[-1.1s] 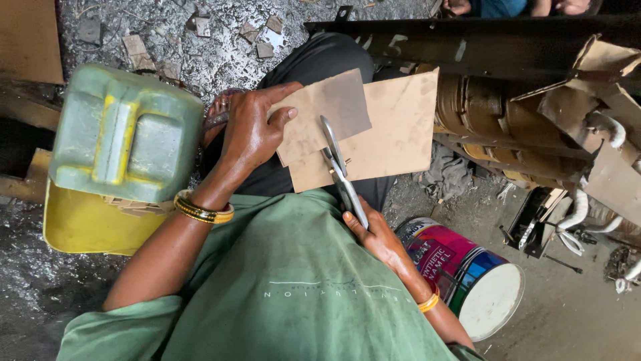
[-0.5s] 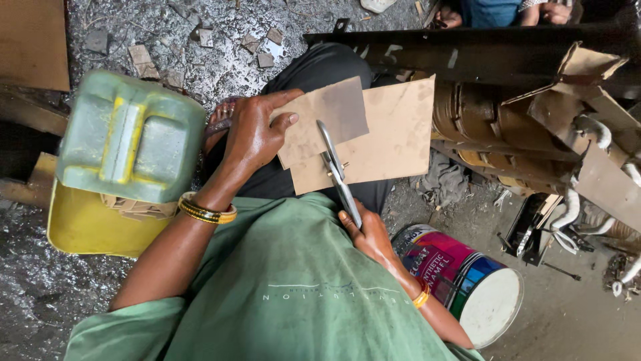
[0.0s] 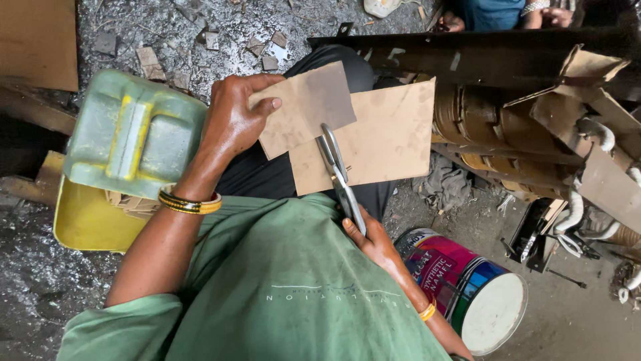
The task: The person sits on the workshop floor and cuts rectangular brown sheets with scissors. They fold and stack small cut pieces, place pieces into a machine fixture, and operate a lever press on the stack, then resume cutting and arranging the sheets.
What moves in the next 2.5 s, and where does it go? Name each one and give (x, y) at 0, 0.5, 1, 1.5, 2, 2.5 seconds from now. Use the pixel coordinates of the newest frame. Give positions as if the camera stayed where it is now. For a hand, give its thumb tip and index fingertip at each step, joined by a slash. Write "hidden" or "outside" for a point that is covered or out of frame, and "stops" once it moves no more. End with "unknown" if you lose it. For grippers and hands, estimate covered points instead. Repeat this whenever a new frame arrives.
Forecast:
metal scissors: (340, 180) (341, 180) (337, 179) (335, 184) (332, 182) (325, 186)
small brown sheet with dark patch: (303, 108) (305, 120) (303, 120) (301, 134) (304, 148) (299, 168)
left hand: (280, 102)/(281, 79) (280, 119)/(283, 96) (296, 126)/(294, 104) (292, 140)/(294, 122) (297, 150)/(296, 129) (300, 172)/(304, 156)
right hand: (344, 221)/(345, 204) (344, 221)/(342, 209) (342, 221)/(341, 205) (343, 224)/(339, 206) (338, 221)/(341, 207) (332, 221)/(339, 219)

